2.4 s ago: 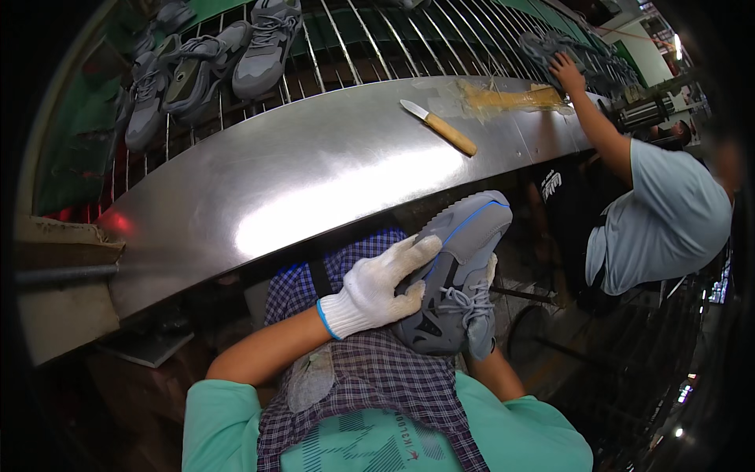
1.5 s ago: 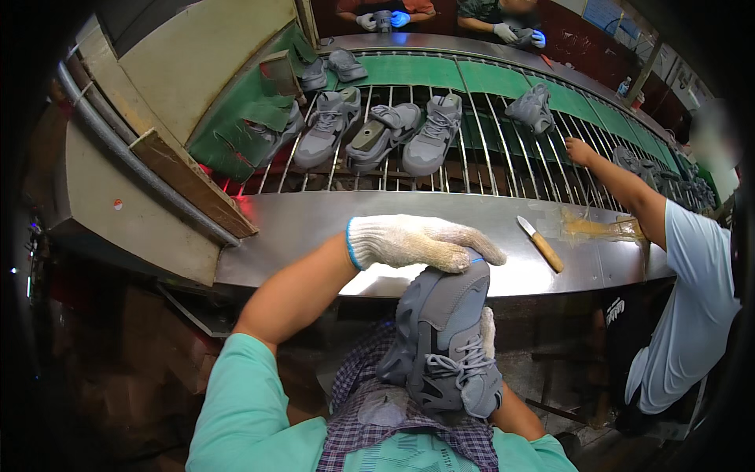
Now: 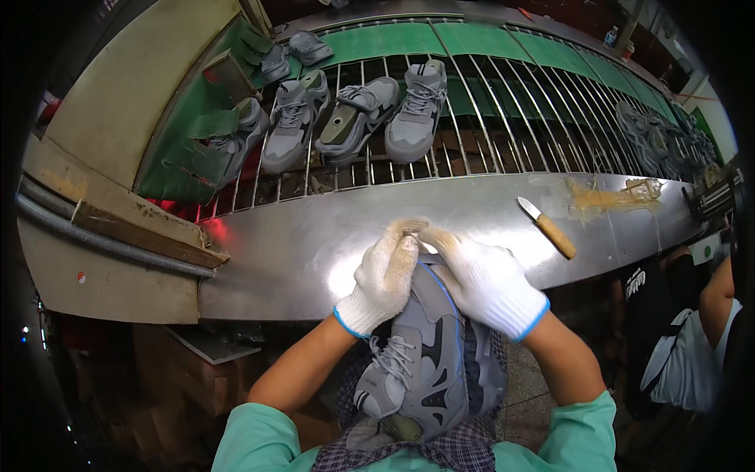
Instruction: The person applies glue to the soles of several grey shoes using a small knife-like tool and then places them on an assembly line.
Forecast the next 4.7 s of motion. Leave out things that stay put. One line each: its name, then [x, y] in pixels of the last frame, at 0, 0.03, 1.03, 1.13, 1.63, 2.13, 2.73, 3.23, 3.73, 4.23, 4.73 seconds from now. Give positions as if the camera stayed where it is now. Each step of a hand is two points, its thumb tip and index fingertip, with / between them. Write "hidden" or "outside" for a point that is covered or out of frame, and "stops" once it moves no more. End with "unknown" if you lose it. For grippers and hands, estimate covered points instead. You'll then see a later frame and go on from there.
grey sneaker with sole: [427, 348] [428, 348] [423, 347] [424, 346] [436, 337] [417, 362] [414, 382] [436, 344] [441, 357] [436, 376] [439, 364]
left hand: [405, 239]/[419, 225] [404, 237]/[420, 223] [439, 238]/[423, 247] [439, 236]/[424, 246] [391, 224]/[417, 227] [392, 260]/[390, 237] [362, 280]/[379, 235] [405, 372]/[407, 297] [426, 382]/[420, 311] [443, 303]/[442, 294] [443, 432]/[431, 378]
right hand: [440, 274]/[429, 238] [434, 266]/[423, 230] [456, 327]/[461, 267] [460, 341]/[464, 285] [469, 318]/[470, 266] [436, 371]/[443, 296] [412, 394]/[434, 263] [505, 333]/[454, 304] [500, 355]/[498, 324] [453, 445]/[454, 385] [448, 437]/[466, 377]

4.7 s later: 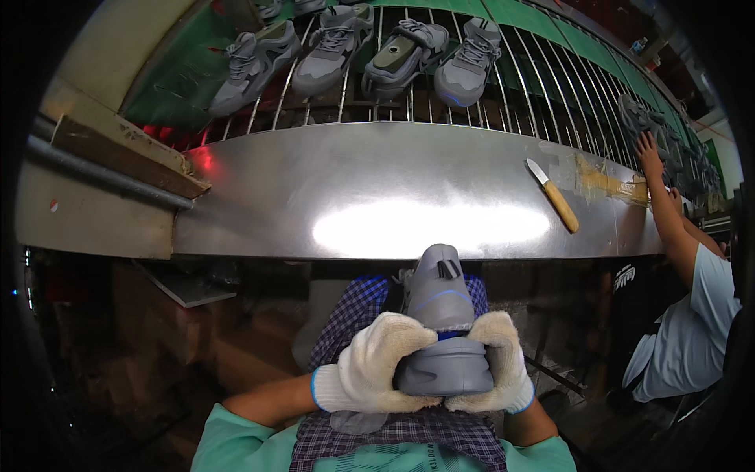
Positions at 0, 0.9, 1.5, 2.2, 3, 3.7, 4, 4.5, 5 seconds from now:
grey sneaker with sole: [440, 321] [446, 326] [488, 259] [533, 145] [335, 175] [399, 162] [399, 148] [401, 165] [398, 164]
wooden-handled knife: [553, 196] [553, 196] [553, 196] [549, 191] [544, 186] [434, 143] [326, 208] [430, 142] [406, 163]
left hand: [436, 398]/[432, 335] [435, 392]/[419, 314] [458, 316]/[443, 175] [519, 258]/[545, 152] [295, 231]/[260, 197] [371, 231]/[342, 136] [355, 211]/[344, 131] [379, 205]/[359, 122] [388, 196]/[372, 113]
right hand: [440, 404]/[468, 338] [463, 389]/[468, 312] [478, 234]/[492, 193] [590, 155]/[612, 93] [548, 204]/[551, 176] [446, 157]/[468, 151] [349, 222]/[378, 223] [445, 165]/[468, 161] [419, 186]/[449, 181]

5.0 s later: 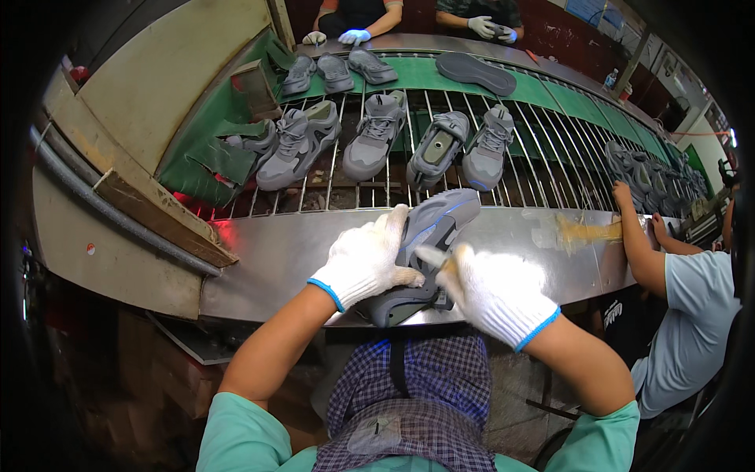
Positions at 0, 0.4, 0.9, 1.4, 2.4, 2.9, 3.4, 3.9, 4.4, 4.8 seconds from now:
grey sneaker with sole: [425, 254] [419, 248] [395, 261] [393, 190] [492, 305] [406, 264] [411, 271] stops
wooden-handled knife: [444, 262] [405, 275] [474, 270] [535, 263] [535, 263] [535, 263] [549, 270] [445, 270] [483, 269] [465, 259]
left hand: [418, 280]/[400, 210] [397, 274]/[394, 210] [390, 328]/[346, 290] [396, 206]/[326, 160] [517, 367]/[538, 352] [446, 330]/[460, 308] [372, 296]/[361, 229] [408, 287]/[413, 211] [420, 284]/[413, 217] [423, 280]/[415, 219]
right hand: [446, 274]/[468, 266] [407, 282]/[433, 285] [461, 234]/[451, 184] [425, 122]/[403, 118] [546, 319]/[563, 290] [480, 241]/[480, 235] [555, 281]/[560, 262] [443, 287]/[452, 257] [487, 289]/[495, 263] [465, 279]/[468, 255]

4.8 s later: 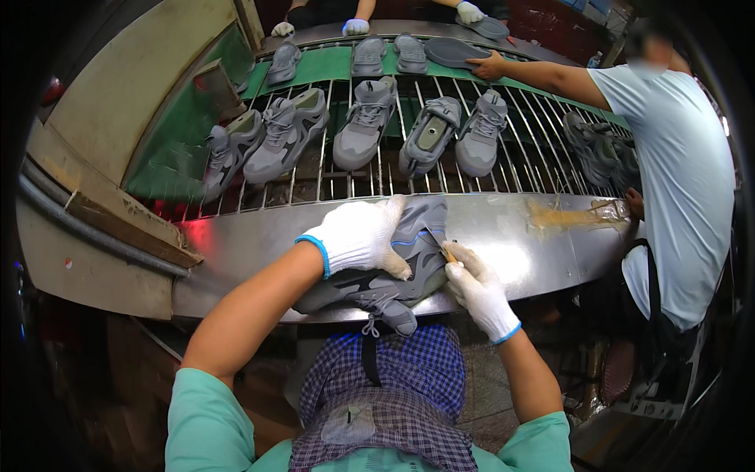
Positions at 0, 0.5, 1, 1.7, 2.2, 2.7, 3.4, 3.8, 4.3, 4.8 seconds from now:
grey sneaker with sole: [387, 265] [386, 262] [380, 262] [390, 262] [382, 263] [376, 266] [368, 264] [356, 268] [348, 264] [334, 267]
wooden-handled knife: [445, 250] [435, 256] [434, 255] [429, 259] [497, 262] [477, 262] [404, 262] [445, 265] [398, 196] [399, 196]
left hand: [402, 273]/[393, 209] [392, 274]/[391, 205] [380, 274]/[380, 202] [392, 277]/[395, 191] [396, 279]/[398, 196] [389, 279]/[397, 212] [385, 276]/[391, 224] [379, 279]/[387, 237] [370, 266]/[366, 203] [348, 261]/[347, 201]
right hand: [446, 270]/[449, 244] [434, 278]/[430, 241] [442, 281]/[432, 250] [418, 281]/[420, 246] [446, 294]/[447, 264] [435, 287]/[428, 267] [389, 289]/[378, 275] [430, 293]/[419, 282] [386, 236]/[388, 205] [387, 234]/[398, 196]

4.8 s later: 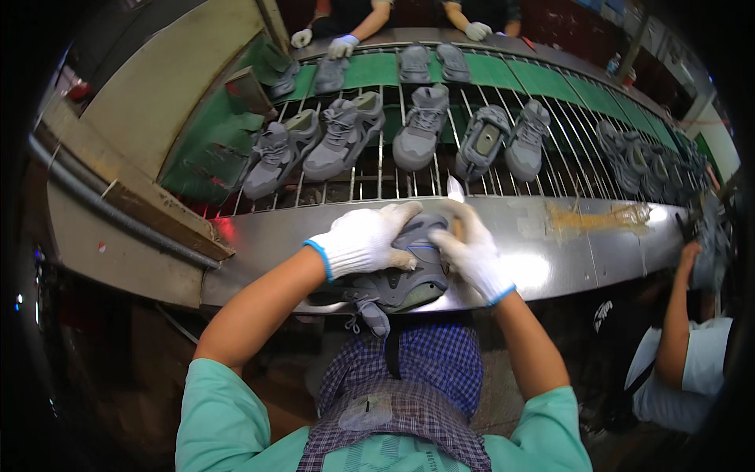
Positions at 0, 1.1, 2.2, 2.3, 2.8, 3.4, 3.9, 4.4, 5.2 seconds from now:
grey sneaker with sole: [395, 265] [376, 272] [354, 339] [351, 340] [360, 340] [531, 210] [589, 137] stops
wooden-handled knife: [457, 203] [480, 241] [500, 239] stops
grey waffle-pattern sole: hidden hidden hidden hidden hidden [271, 74] [271, 74] [271, 74] [305, 74]
left hand: [404, 260]/[404, 204] [308, 272]/[295, 237] [332, 249]/[342, 238] [324, 250]/[335, 239] [321, 257]/[332, 246] [338, 250]/[335, 231] [337, 237]/[337, 227] [332, 225]/[337, 220] [307, 116]/[304, 91]
right hand: [440, 237]/[450, 202] [482, 260]/[492, 244] [387, 358]/[403, 337] [391, 342]/[399, 329] [371, 327]/[387, 295] [575, 249]/[543, 237] [513, 175]/[515, 161] [332, 240]/[339, 234] [342, 206]/[343, 203]

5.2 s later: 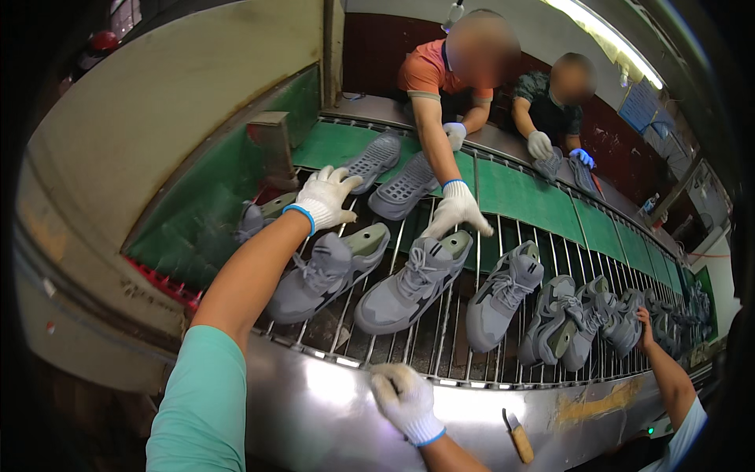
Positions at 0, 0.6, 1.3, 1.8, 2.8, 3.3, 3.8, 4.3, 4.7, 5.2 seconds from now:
grey waffle-pattern sole: [407, 186] [398, 181] [372, 351] [342, 440] [338, 422] [334, 432] [343, 436] [351, 455] [350, 445] outside
grey waffle-pattern sole: [369, 163] [346, 163] [282, 306] [261, 378] stops
grey laced shoe upper: [587, 322] [587, 322] [587, 322] [587, 322] [511, 291] [504, 321] outside outside outside outside
left hand: [351, 216]/[357, 180] [349, 200]/[364, 182] [269, 366]/[289, 350] outside/[338, 463] [307, 431]/[309, 416] [313, 421]/[314, 407] [332, 431]/[324, 401] [358, 398]/[345, 353] [392, 370]/[394, 347] outside
right hand: [375, 377]/[375, 370] [363, 381]/[363, 373] [374, 374]/[375, 361] [392, 439]/[394, 428] [525, 270]/[535, 267] [554, 303]/[543, 297] outside outside outside outside

